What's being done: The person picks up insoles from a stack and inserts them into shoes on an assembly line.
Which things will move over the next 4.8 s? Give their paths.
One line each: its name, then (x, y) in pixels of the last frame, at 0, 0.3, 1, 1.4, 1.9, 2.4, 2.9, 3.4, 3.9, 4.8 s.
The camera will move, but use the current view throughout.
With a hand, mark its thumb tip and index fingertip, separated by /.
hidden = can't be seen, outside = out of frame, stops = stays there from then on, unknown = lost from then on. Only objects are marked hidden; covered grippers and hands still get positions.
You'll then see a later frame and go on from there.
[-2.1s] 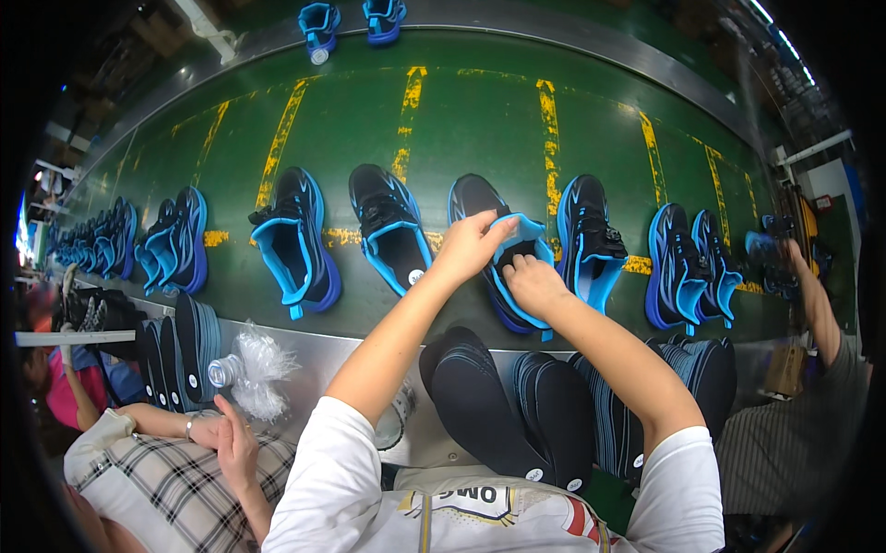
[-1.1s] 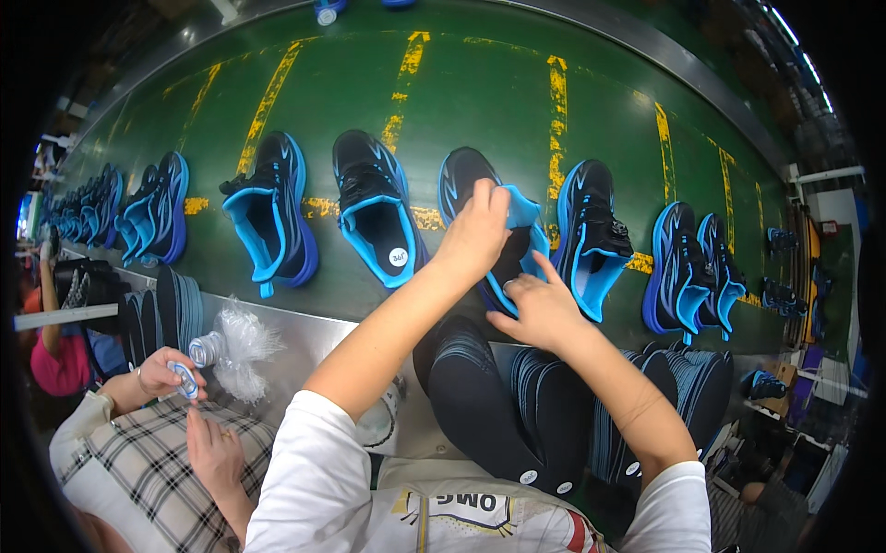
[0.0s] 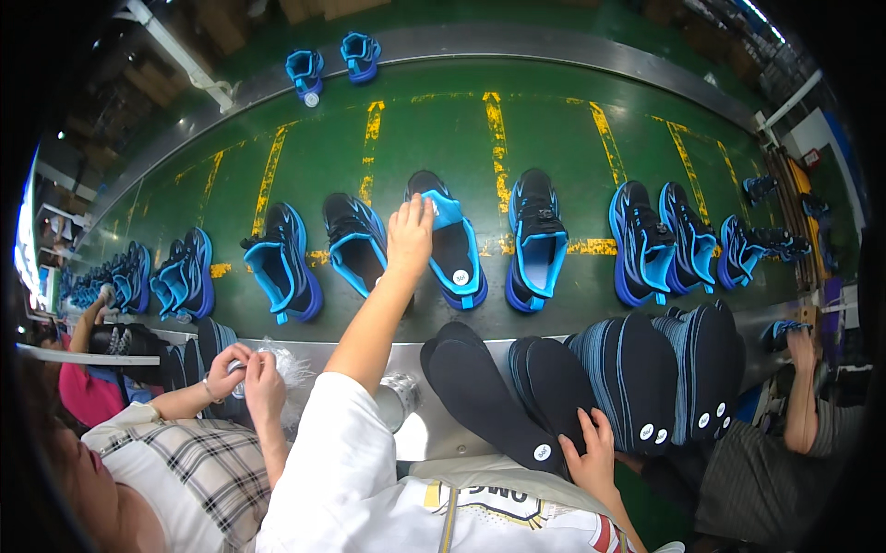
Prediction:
black and blue sneaker: (536, 238) (536, 238) (534, 241) (550, 250) (551, 248) (551, 249) (549, 251) (553, 243) (547, 252) (551, 229)
black insole with blue underside: (561, 391) (560, 390) (653, 321) (609, 293) (576, 260) (568, 251) (566, 257) (581, 253) (599, 243) (599, 243)
black insole with blue underside: hidden hidden (590, 394) (590, 394) (590, 394) (590, 394) (590, 394) (590, 394) (590, 394) (618, 388)
left hand: (428, 221)/(426, 198) (422, 215)/(422, 210) (537, 248)/(540, 204) (558, 212)/(540, 222) (559, 219)/(547, 230) (557, 219)/(545, 232) (555, 222)/(543, 222) (558, 251)/(551, 224) (550, 271)/(547, 256) (555, 163)/(549, 173)
right hand: (564, 441)/(581, 413) (554, 431)/(578, 391) (650, 332)/(650, 329) (599, 289)/(600, 296) (577, 302)/(585, 292) (559, 274)/(561, 275) (568, 288)/(569, 285) (562, 301)/(576, 306) (593, 342)/(592, 330) (558, 450)/(578, 415)

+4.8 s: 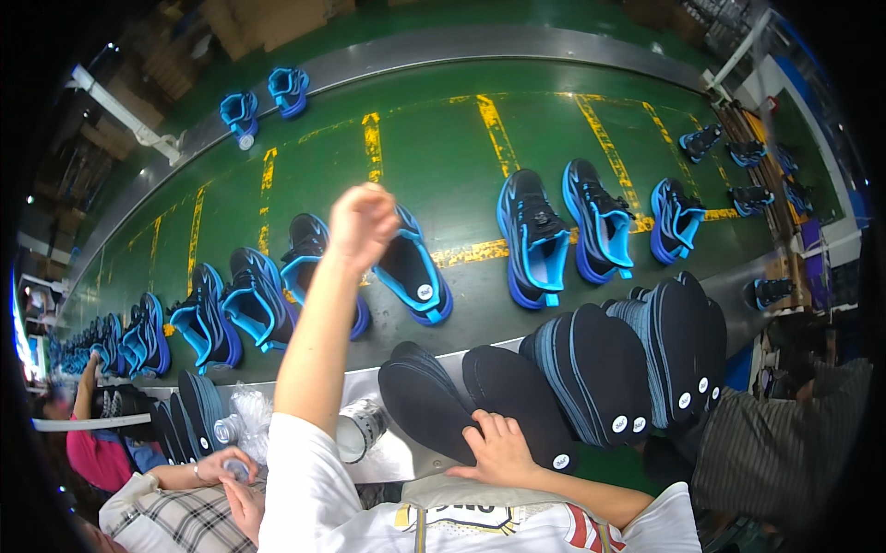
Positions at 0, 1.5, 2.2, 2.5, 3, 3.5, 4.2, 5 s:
black and blue sneaker: (533, 238) (503, 248) (505, 249) (504, 247) (504, 250) (504, 247) (497, 250) (495, 236)
black insole with blue underside: (518, 401) (528, 265) (529, 262) (518, 242) (515, 251) (520, 257) (512, 261) (521, 247)
left hand: (376, 189)/(371, 202) (490, 209)/(479, 239) (502, 213)/(491, 227) (505, 210)/(489, 232) (498, 212)/(475, 199) (510, 238)/(492, 216) (489, 243)/(479, 230) (450, 199)/(462, 208)
right hand: (454, 468)/(470, 433) (546, 287)/(546, 284) (542, 292)/(546, 282) (514, 265)/(515, 265) (528, 282)/(530, 278) (524, 300)/(537, 296) (532, 308)/(530, 297) (515, 294)/(507, 267)

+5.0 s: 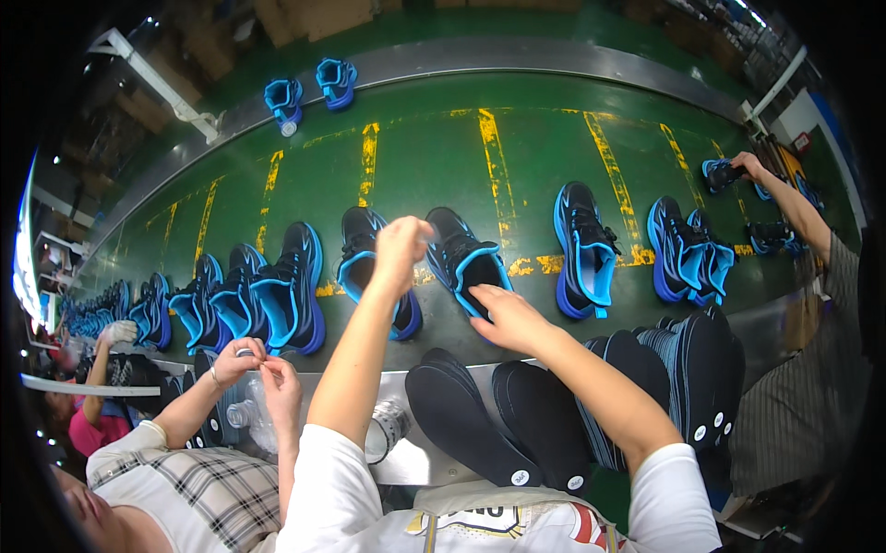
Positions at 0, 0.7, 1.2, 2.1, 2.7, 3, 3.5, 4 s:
black and blue sneaker: (586, 249) (578, 251) (549, 265) (545, 268) stops
black insole with blue underside: (480, 276) (508, 299) (508, 299) (508, 299) (508, 299) (508, 299) hidden hidden
black insole with blue underside: (543, 422) (540, 410) (633, 346) (552, 271) (549, 276) (551, 275) (545, 283) (557, 289)
left hand: (416, 223)/(428, 233) (586, 252)/(602, 226) (547, 226)/(530, 225) (546, 238)/(537, 241) (544, 241)/(533, 240) (546, 244)/(530, 238) (539, 244)/(528, 232) (542, 260)/(539, 249)
right hand: (476, 322)/(473, 293) (554, 463)/(585, 434) (646, 365)/(644, 362) (558, 299)/(560, 295) (566, 305)/(565, 301) (557, 295)/(559, 293) (552, 308)/(558, 301) (558, 328)/(573, 328)

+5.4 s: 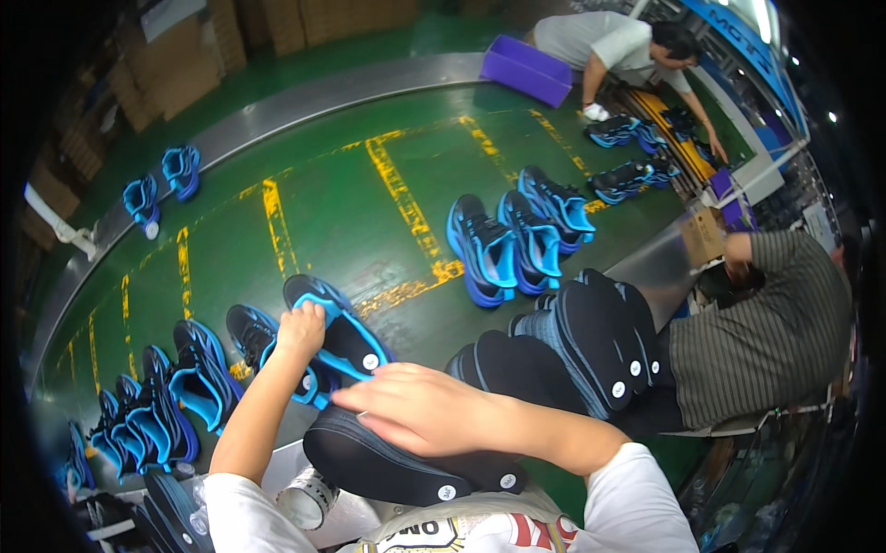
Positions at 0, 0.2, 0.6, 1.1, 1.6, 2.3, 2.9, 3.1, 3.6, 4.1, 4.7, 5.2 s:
stack of black insoles: (377, 463) (377, 463) (377, 463) (377, 463) (377, 463) (377, 463) (377, 463) (416, 433) (416, 424) (421, 441) (438, 427) (442, 425)
stack of black insoles: (478, 467) (478, 467) (478, 467) (478, 467) (478, 467) (478, 467) (478, 467) (536, 465) (537, 475) (518, 491) (495, 505) (499, 488)
left hand: (315, 321)/(311, 317) (311, 316)/(307, 314) (297, 310)/(291, 310) (281, 493)/(285, 505) (278, 489)/(273, 488) (298, 480)/(290, 469) (410, 490)/(408, 481) (388, 454)/(407, 436) (408, 438)/(417, 430) (410, 460)/(415, 441) (442, 449)/(434, 438) (447, 450)/(437, 436)
right hand: (374, 428)/(352, 405) (544, 548)/outside (561, 517)/(564, 521) (560, 237)/(565, 220) (576, 185)/(578, 182) (588, 210)/(584, 198) (558, 443)/(553, 434) (540, 430)/(521, 423) (513, 416)/(495, 422) (509, 408)/(493, 412) (505, 407)/(484, 411) (499, 413)/(486, 409)

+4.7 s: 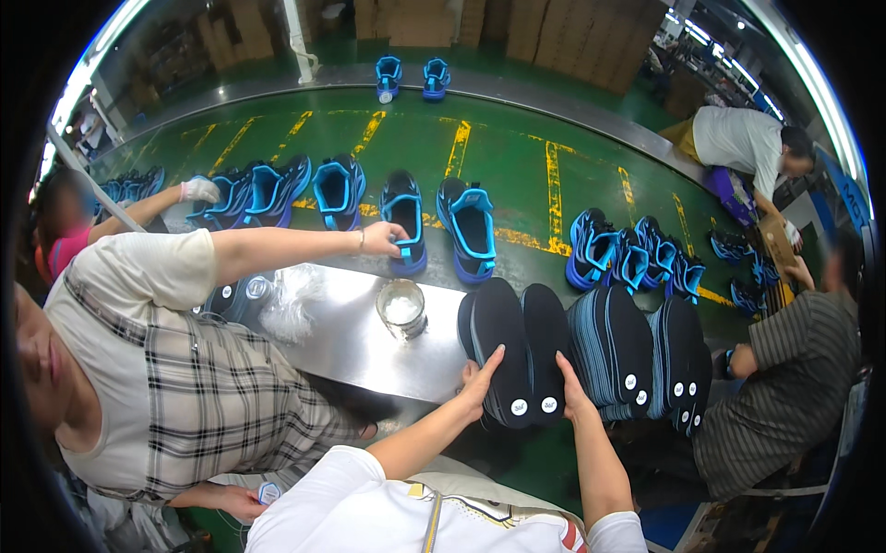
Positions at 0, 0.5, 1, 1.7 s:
stack of black insoles: (494, 351) (501, 352) (611, 433) outside
stack of black insoles: (547, 354) (547, 354) (682, 458) outside
left hand: (498, 351)/(483, 361) (499, 355)/(486, 361) (561, 476)/(582, 433) outside
right hand: (561, 354)/(538, 359) (550, 364)/(537, 364) (614, 490)/(643, 437) outside

